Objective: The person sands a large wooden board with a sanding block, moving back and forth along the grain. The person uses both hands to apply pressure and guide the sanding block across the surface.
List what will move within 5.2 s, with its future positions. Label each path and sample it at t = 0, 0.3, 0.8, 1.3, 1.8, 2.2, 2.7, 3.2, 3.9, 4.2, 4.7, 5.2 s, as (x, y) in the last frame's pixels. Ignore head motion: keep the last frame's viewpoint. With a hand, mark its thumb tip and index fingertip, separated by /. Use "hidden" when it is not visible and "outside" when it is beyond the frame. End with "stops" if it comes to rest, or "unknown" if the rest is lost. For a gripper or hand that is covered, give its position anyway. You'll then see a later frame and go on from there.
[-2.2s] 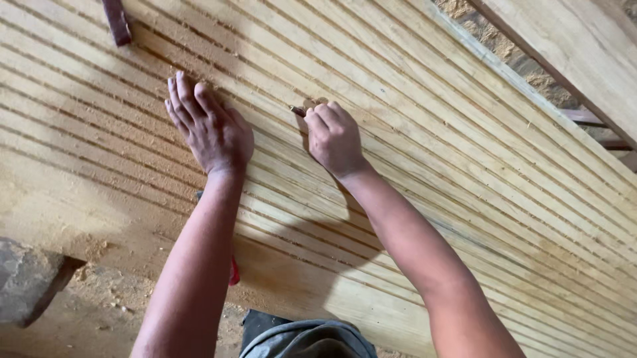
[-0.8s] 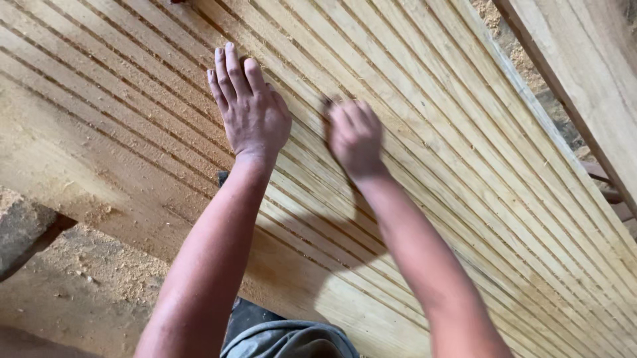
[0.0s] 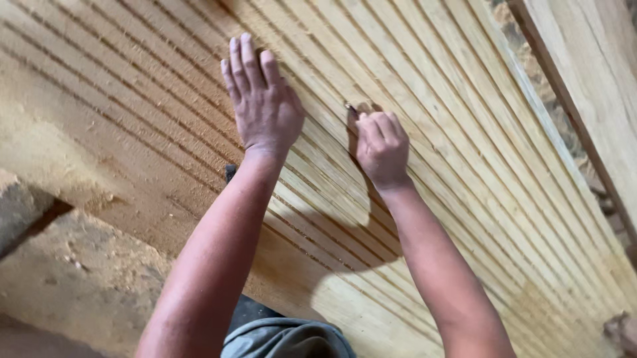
small folded maroon sandpaper piece: (355, 113) (283, 39) (287, 49) (363, 123) (412, 180) (383, 167) (380, 170) (372, 157) (414, 186) (359, 151) (350, 136) (356, 149)
left hand: (281, 85)/(263, 53) (277, 82)/(262, 56) (273, 87)/(259, 60) (267, 81)/(258, 55) (270, 84)/(258, 51) (272, 83)/(259, 47) (273, 82)/(259, 49) (274, 82)/(259, 49) (266, 75)/(256, 50) (277, 56)/(268, 41) (282, 73)/(267, 39) (357, 148)/(386, 128)
right hand: (355, 111)/(353, 108) (302, 61)/(301, 52) (305, 72)/(305, 66) (368, 124)/(364, 127) (413, 184)/(416, 184) (385, 168)/(385, 167) (379, 166)/(377, 164) (374, 155)/(370, 154) (410, 189)/(412, 192) (365, 162)/(369, 159) (423, 185)/(452, 193) (426, 183)/(452, 190)

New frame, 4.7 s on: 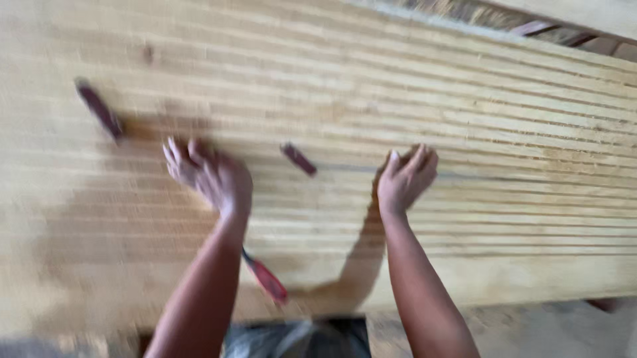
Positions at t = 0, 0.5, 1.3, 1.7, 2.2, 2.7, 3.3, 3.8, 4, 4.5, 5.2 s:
small folded maroon sandpaper piece: (299, 159) (309, 165) (289, 142) (259, 126) (264, 126) hidden hidden hidden hidden hidden (306, 141)
left hand: (217, 152)/(192, 140) (305, 167)/(315, 138) (285, 145)/(286, 142) (251, 127)/(258, 127) (266, 127)/(266, 126) (262, 133)/(269, 128) (271, 131)/(281, 131) (284, 139)/(298, 139) (322, 142)/(335, 141) (326, 143)/(336, 141) (314, 138)/(320, 139)

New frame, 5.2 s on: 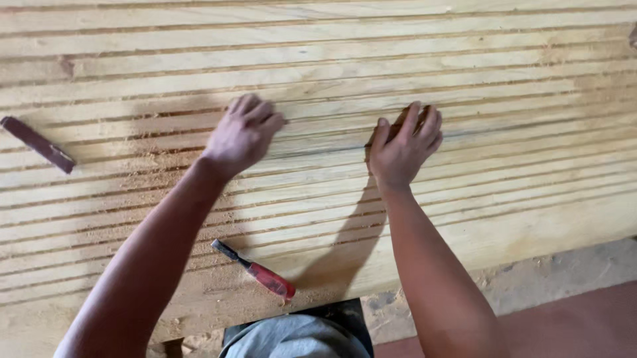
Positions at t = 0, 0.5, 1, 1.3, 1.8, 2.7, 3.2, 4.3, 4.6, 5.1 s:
left hand: (283, 118)/(291, 117) (325, 116)/(329, 116) (335, 111)/(344, 111) (355, 112)/(368, 108) (346, 115)/(352, 114) (373, 104)/(381, 107) (434, 106)/(451, 101) (461, 102)/(476, 98) (395, 108)/(405, 106) (427, 109)/(443, 104)
right hand: (383, 116)/(418, 99) (390, 115)/(426, 98) (395, 118)/(428, 101) (401, 119)/(432, 102) (401, 121)/(430, 104) (442, 141)/(478, 128) (446, 141)/(482, 128) stops

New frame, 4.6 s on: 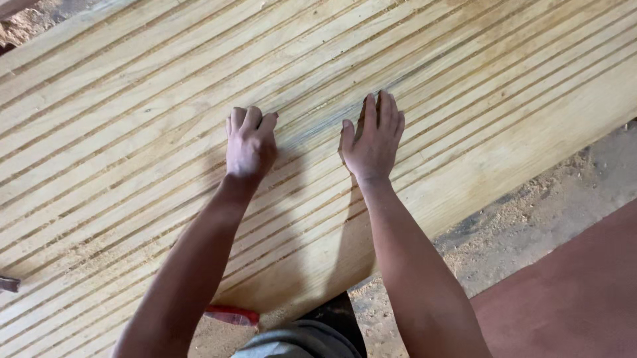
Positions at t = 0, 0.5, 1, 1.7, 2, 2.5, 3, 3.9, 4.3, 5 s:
small folded maroon sandpaper piece: hidden hidden hidden hidden (241, 143) (221, 165) hidden hidden hidden hidden
left hand: (272, 124)/(280, 118) (307, 108)/(319, 98) (279, 119)/(288, 119) (286, 124)/(293, 120) (242, 145)/(242, 147) (221, 166)/(219, 165) (259, 148)/(262, 149) (276, 135)/(283, 132) (294, 130)/(301, 123) (341, 113)/(347, 96)

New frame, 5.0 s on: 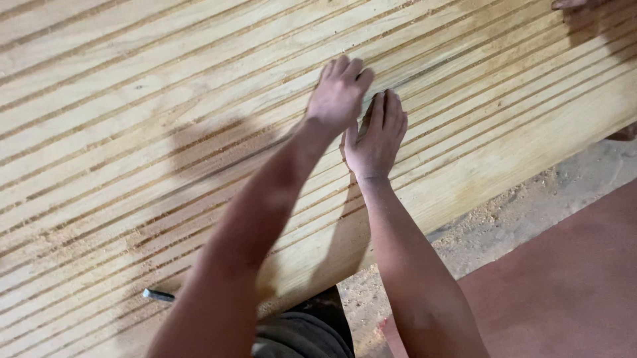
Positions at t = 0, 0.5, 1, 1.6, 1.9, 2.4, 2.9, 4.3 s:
small folded maroon sandpaper piece: hidden hidden (299, 108) (312, 100) (292, 108) (258, 121) hidden (370, 90)
left hand: (352, 97)/(361, 80) (319, 102)/(324, 99) (295, 113)/(303, 113) (302, 101)/(309, 107) (375, 81)/(383, 66) (270, 130)/(256, 133) (368, 86)/(369, 68) (217, 147)/(179, 131)
right hand: (353, 114)/(383, 92) (353, 116)/(383, 92) (355, 115)/(386, 91) (356, 114)/(386, 88) (362, 113)/(386, 87) (357, 111)/(381, 86) (349, 120)/(372, 95) (363, 94)/(363, 92)

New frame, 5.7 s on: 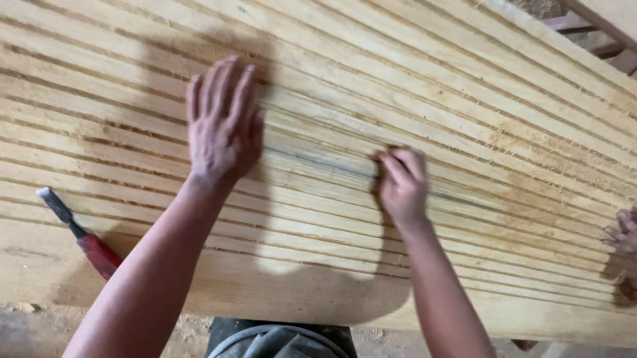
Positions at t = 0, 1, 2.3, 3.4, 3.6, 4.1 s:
small folded maroon sandpaper piece: (386, 156) (351, 141) (376, 149) (351, 149) (376, 153) (371, 146)
left hand: (251, 104)/(236, 62) (210, 92)/(184, 47) (216, 86)/(190, 43) (216, 92)/(189, 45) (214, 95)/(189, 46) (220, 91)/(190, 47)
right hand: (382, 156)/(375, 152) (353, 150)/(346, 147) (376, 153)/(372, 152) (361, 151)/(360, 149) (376, 152)/(372, 147) (367, 150)/(365, 149)

